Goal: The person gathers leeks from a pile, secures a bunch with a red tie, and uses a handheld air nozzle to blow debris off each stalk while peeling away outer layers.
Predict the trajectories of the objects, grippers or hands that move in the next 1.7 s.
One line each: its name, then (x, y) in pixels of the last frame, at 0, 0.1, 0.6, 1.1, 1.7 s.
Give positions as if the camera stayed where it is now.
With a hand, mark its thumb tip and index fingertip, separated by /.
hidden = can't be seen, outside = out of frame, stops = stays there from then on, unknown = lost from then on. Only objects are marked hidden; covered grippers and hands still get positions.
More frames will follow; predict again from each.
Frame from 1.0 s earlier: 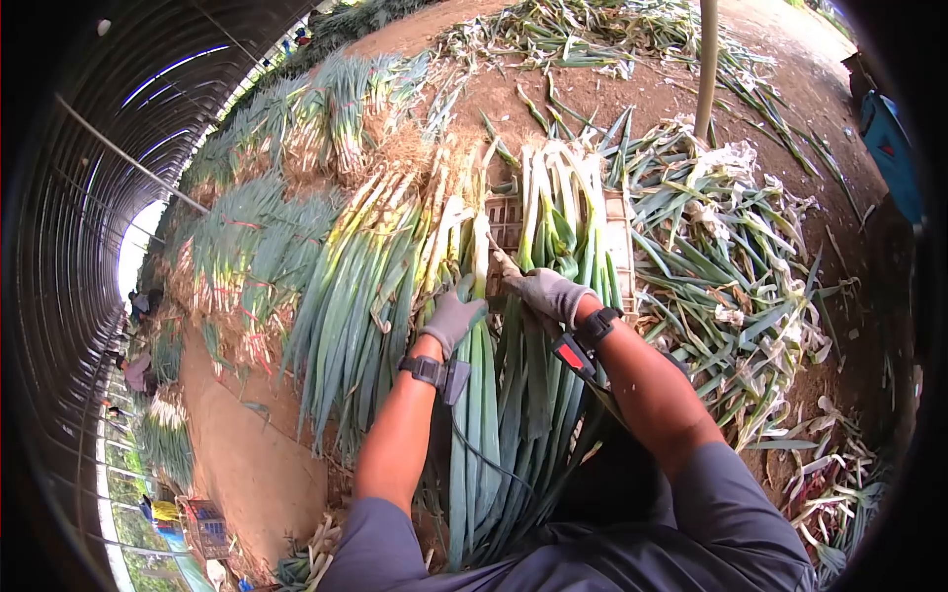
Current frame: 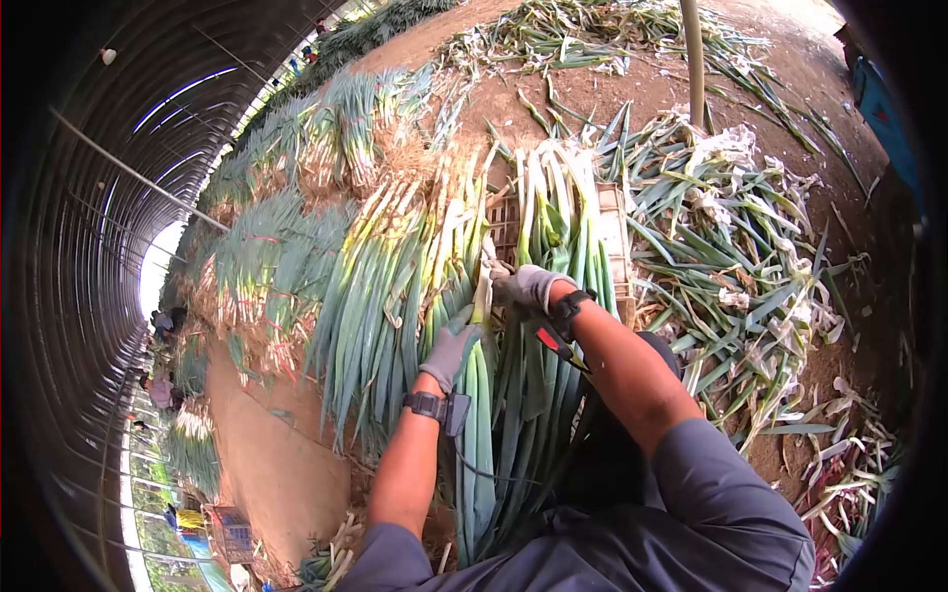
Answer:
long green leek with white stalk: (476, 352) (472, 351) (491, 192) (539, 274) (504, 296)
handheld air nozzle: (502, 275) (504, 267) (575, 216) (593, 216) (547, 243)
left hand: (480, 325)/(473, 307) (474, 316)/(471, 297) (488, 122)/(494, 127) (553, 236)/(538, 216) (483, 278)/(467, 269)
right hand: (487, 274)/(512, 300) (497, 270)/(517, 295) (569, 228)/(571, 250) (583, 221)/(587, 246) (547, 258)/(565, 278)

